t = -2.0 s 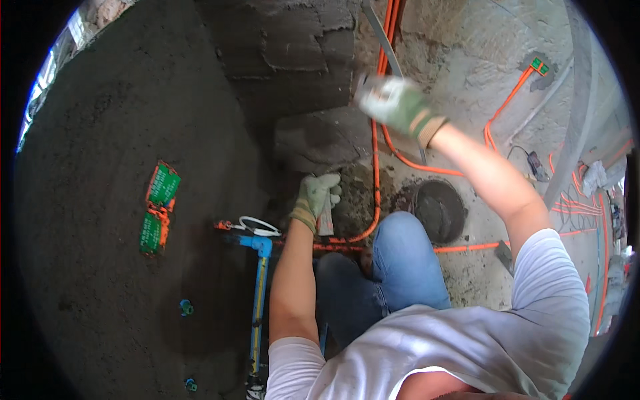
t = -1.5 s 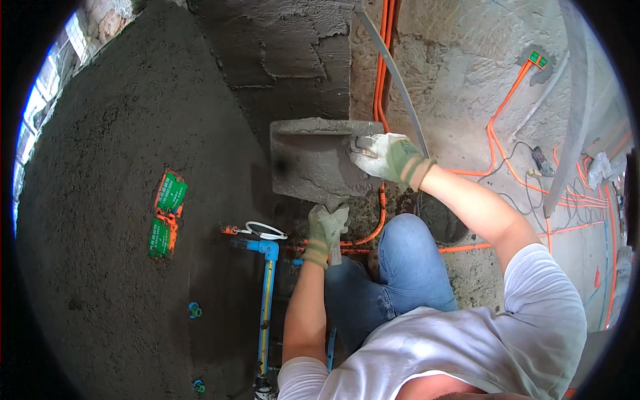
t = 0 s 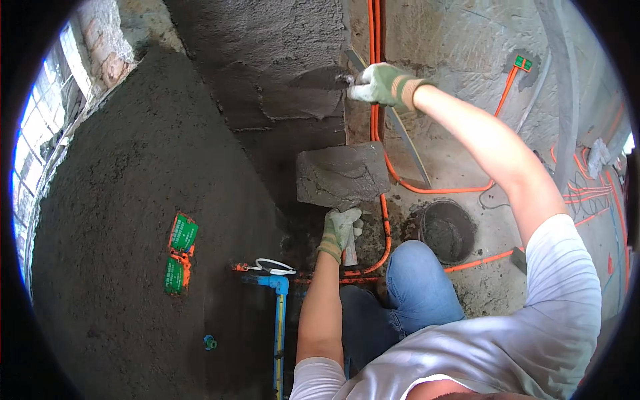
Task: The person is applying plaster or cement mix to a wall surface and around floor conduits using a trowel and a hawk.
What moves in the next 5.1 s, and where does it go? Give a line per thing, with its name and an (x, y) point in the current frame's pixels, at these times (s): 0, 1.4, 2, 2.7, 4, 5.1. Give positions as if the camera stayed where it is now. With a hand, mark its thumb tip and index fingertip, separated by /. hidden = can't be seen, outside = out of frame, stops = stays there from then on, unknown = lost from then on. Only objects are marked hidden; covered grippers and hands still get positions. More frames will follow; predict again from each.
rectangular plastering hawk: (342, 175) (315, 190) (312, 173) (321, 176) (372, 180) (424, 204)
pointed trowel with wooden handle: (330, 79) (241, 40) (322, 131) outside (420, 184) hidden
left hand: (360, 210)/(358, 212) (339, 224)/(339, 222) (337, 209)/(337, 210) (341, 216)/(339, 212) (384, 220)/(382, 219) (414, 235)/(412, 236)
right hand: (353, 92)/(368, 92) (262, 53)/(276, 41) (349, 138)/(357, 135) outside (451, 204)/(451, 194) (449, 212)/(451, 212)

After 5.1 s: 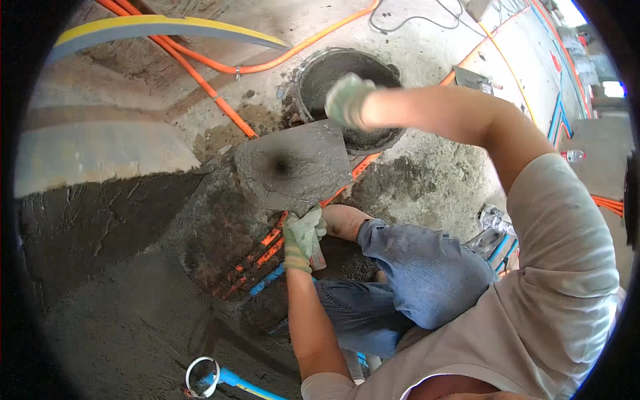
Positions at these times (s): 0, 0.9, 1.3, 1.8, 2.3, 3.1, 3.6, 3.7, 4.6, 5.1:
rectangular plastering hawk: (294, 167) (303, 138) (303, 138) (303, 138) (303, 138) (303, 138) (303, 138) (303, 138) (255, 197) (248, 248)
pointed trowel with wooden handle: hidden (373, 108) (410, 102) (409, 96) (416, 118) (416, 104) (405, 112) (396, 117) (351, 132) (291, 216)
round mortar bucket: (348, 98) (348, 103) (379, 103) (375, 103) (384, 108) (389, 105) (383, 103) (380, 102) (365, 101) (365, 101)
left hand: (318, 208)/(317, 208) (319, 102)/(310, 94) (373, 90)/(356, 70) (367, 98)/(353, 80) (377, 101)/(363, 80) (390, 94)/(376, 71) (375, 92)/(358, 73) (370, 95)/(352, 75) (288, 221)/(278, 227) (285, 249)/(292, 252)
right hand: (360, 110)/(364, 107) (405, 113)/(399, 106) (434, 123)/(433, 115) (425, 125)/(422, 114) (431, 125)/(432, 118) (440, 128)/(439, 126) (421, 123)/(424, 117) (408, 133)/(411, 129) (377, 153)/(375, 144) (317, 241)/(325, 241)

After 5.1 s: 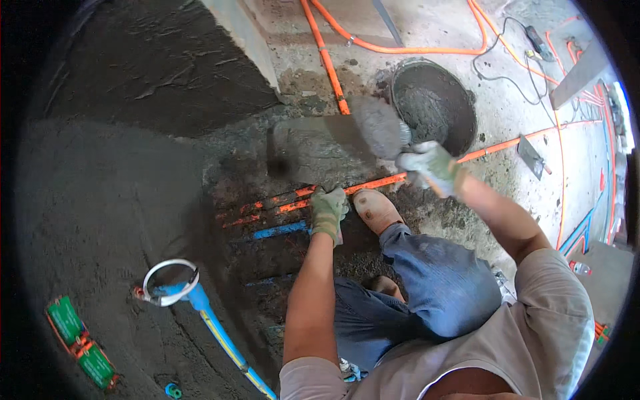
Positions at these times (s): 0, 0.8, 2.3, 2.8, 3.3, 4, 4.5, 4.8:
rectangular plastering hawk: (322, 152) outside (182, 359) (171, 361) (112, 358) (164, 342) (152, 346) (152, 362)
pointed trowel with wooden handle: (390, 135) hidden (51, 257) hidden (75, 284) hidden hidden hidden
left hand: (339, 184)/(341, 192) (282, 344)/(256, 330) (255, 331)/(258, 330) (252, 333)/(253, 326) (204, 318)/(200, 310) (266, 306)/(269, 304) (244, 315)/(247, 307) (252, 321)/(252, 314)

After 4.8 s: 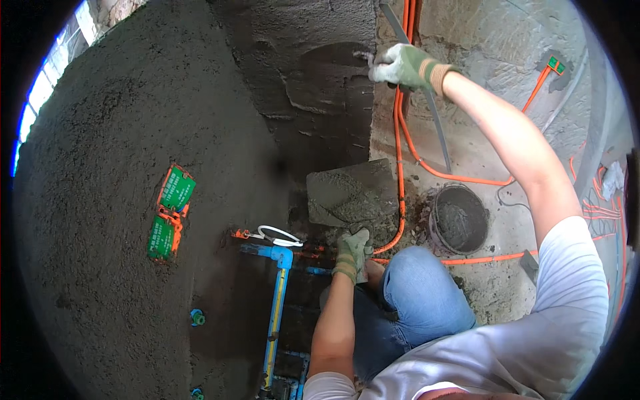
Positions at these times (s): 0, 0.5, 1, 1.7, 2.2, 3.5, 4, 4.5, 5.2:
rectangular plastering hawk: (351, 195) (353, 176) (360, 178) (379, 158) (376, 183) (374, 171) (389, 172) (363, 167) (367, 190)
pointed trowel with wooden handle: (345, 55) (380, 155) (382, 177) (402, 136) (409, 80) (386, 65) outside (386, 187) (384, 168)
left hand: (369, 230)/(365, 232) (377, 208)/(371, 210) (378, 219)/(371, 220) (378, 204)/(372, 206) (387, 222)/(384, 226) (389, 211)/(381, 210) (400, 214)/(391, 212) (377, 209)/(368, 208) (357, 231)/(346, 227)
right hand: (378, 72)/(387, 72) (411, 185)/(412, 178) (415, 199)/(414, 190) (432, 156)/(438, 152) (428, 103)/(425, 102) (417, 83)/(422, 84) (426, 17)/(432, 18) (419, 196)/(422, 187) (413, 184)/(410, 170)

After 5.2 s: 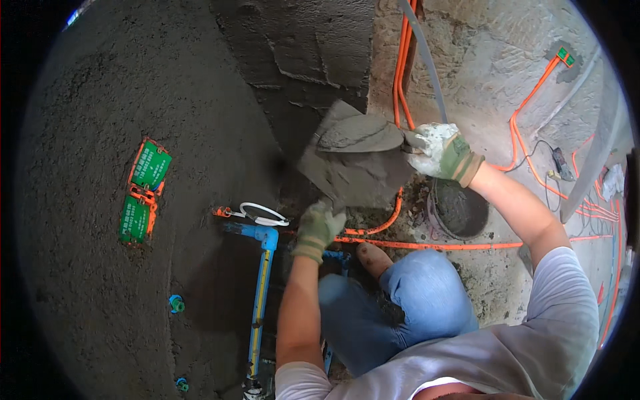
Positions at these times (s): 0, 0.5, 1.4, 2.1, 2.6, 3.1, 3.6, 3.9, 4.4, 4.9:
rectangular plastering hawk: (355, 165) (335, 189) (334, 178) (336, 171) (331, 148) (333, 182) (334, 155) (343, 147) (351, 169) (331, 204)
pointed trowel with wooden handle: (372, 138) (303, 99) (324, 84) (325, 57) (339, 141) (298, 25) (356, 121) (367, 169) (378, 144) (285, 117)
left hand: (343, 212)/(331, 207) (351, 222)/(349, 224) (349, 215)/(347, 219) (352, 212)/(349, 215) (352, 191)/(348, 194) (350, 221)/(349, 225) (365, 196)/(357, 195) (362, 197)/(355, 196) (339, 217)/(334, 216) (348, 237)/(346, 236)
right hand: (408, 158)/(404, 142) (320, 115)/(328, 104) (354, 98)/(361, 98) (353, 73)/(359, 70) (379, 158)/(379, 160) (326, 46)/(332, 42) (398, 149)/(395, 147) (404, 182)/(403, 170) (416, 158)/(413, 147) (304, 133)/(308, 125)

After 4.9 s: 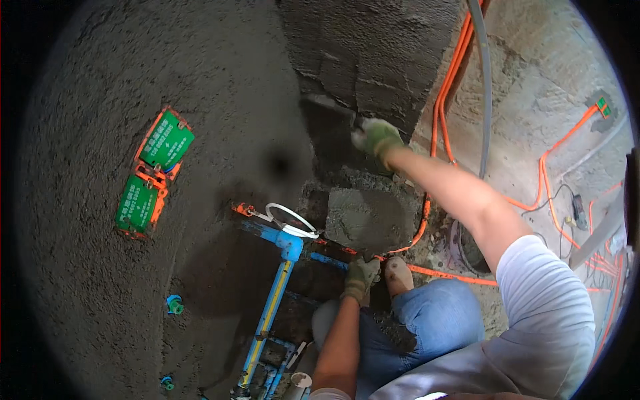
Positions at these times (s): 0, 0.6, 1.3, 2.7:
rectangular plastering hawk: (366, 220) (373, 224) (400, 195) (374, 179)
pointed trowel with wooden handle: (338, 115) (348, 45) (507, 220) (398, 188)
round mortar bucket: (475, 246) (475, 246) (475, 246) (479, 231)
left hand: (379, 259)/(375, 257) (381, 260)/(376, 259) (406, 220)/(407, 224) (408, 242)/(398, 226)
right hand: (357, 138)/(362, 130) (378, 69)/(383, 75) (495, 250)/(495, 250) (475, 181)/(473, 177)

